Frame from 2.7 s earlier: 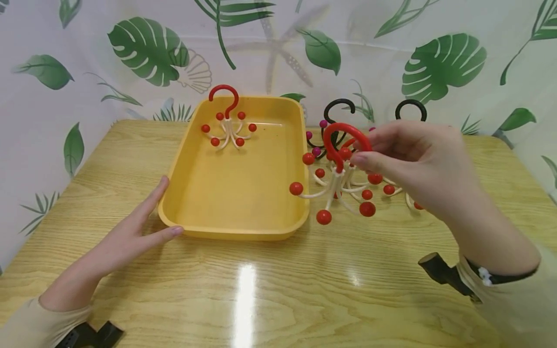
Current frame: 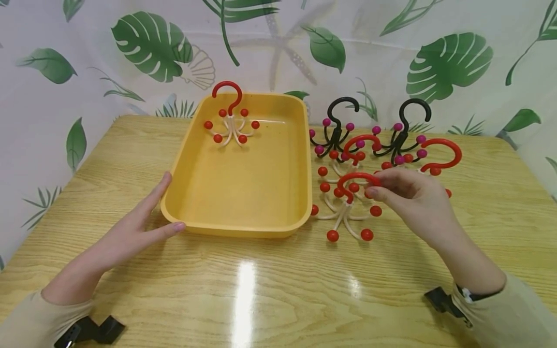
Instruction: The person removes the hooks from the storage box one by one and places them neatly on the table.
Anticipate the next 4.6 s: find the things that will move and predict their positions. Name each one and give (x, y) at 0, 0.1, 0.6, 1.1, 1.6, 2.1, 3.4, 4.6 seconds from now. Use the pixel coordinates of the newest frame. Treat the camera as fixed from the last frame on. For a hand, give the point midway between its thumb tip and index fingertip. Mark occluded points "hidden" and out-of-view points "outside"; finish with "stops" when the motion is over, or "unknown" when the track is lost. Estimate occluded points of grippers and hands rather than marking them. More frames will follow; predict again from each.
red and white multi-prong hook: (231, 119) (231, 119) (231, 119) (231, 119) (231, 119) (231, 119) (231, 119) (219, 114)
right hand: (370, 186) (371, 186) (371, 184) (383, 171) (360, 149) (282, 127) (249, 93) (230, 99)

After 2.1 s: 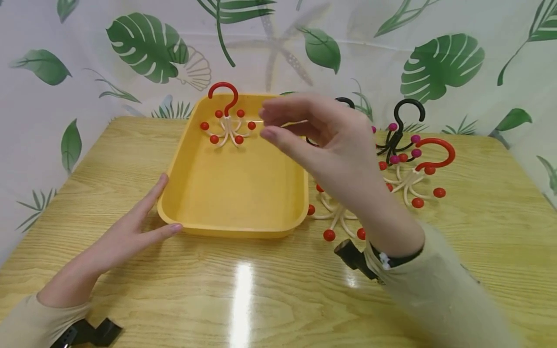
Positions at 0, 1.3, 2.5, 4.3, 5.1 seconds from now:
red and white multi-prong hook: (226, 120) (226, 120) (215, 115) hidden (424, 221)
right hand: (277, 127) (245, 93) (226, 99) unknown

